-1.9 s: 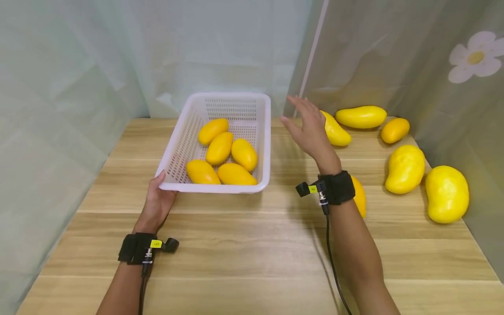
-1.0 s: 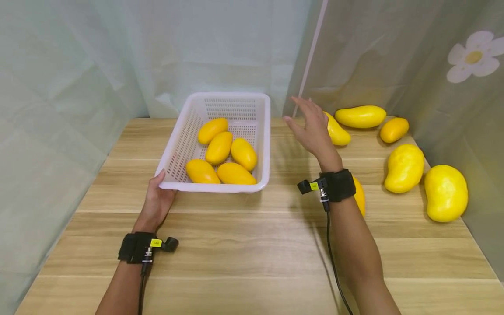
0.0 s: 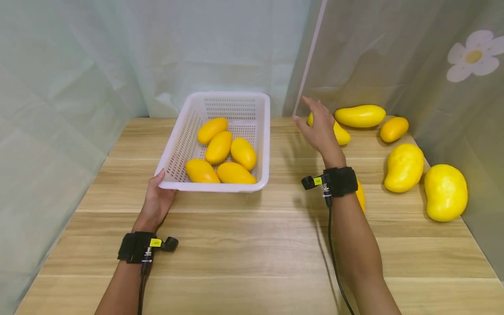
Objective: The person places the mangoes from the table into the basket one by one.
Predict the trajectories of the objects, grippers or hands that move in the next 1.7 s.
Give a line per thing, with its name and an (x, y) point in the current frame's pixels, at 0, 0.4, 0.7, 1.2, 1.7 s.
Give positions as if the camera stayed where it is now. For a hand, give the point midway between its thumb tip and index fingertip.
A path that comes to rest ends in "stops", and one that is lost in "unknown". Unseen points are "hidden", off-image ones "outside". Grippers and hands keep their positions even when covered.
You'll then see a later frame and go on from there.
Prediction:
right hand: (290, 106) (294, 108) (296, 111) (304, 111) unknown

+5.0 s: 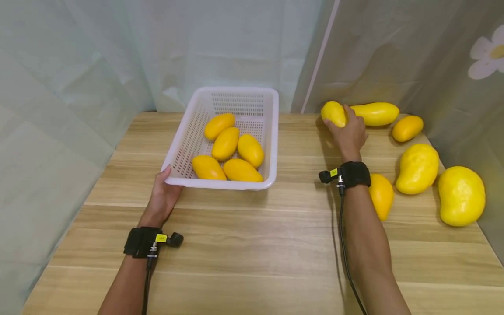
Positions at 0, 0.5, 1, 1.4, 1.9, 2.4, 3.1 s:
long yellow mango: (338, 118) (336, 115) (338, 108) (337, 106) (335, 105) (329, 104) hidden
right hand: (328, 111) (326, 108) (328, 101) (329, 100) (327, 100) (322, 100) unknown

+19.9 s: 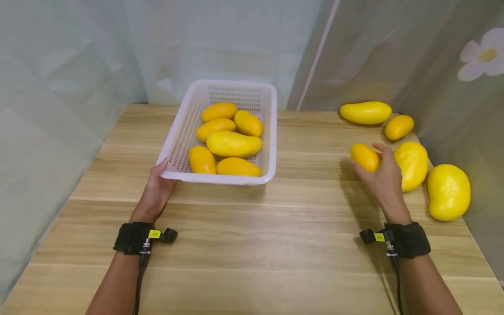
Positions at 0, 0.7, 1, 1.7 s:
small orange-yellow mango: (366, 158) (370, 140) (376, 139) (373, 133)
right hand: (357, 153) (360, 136) (367, 131) (364, 126)

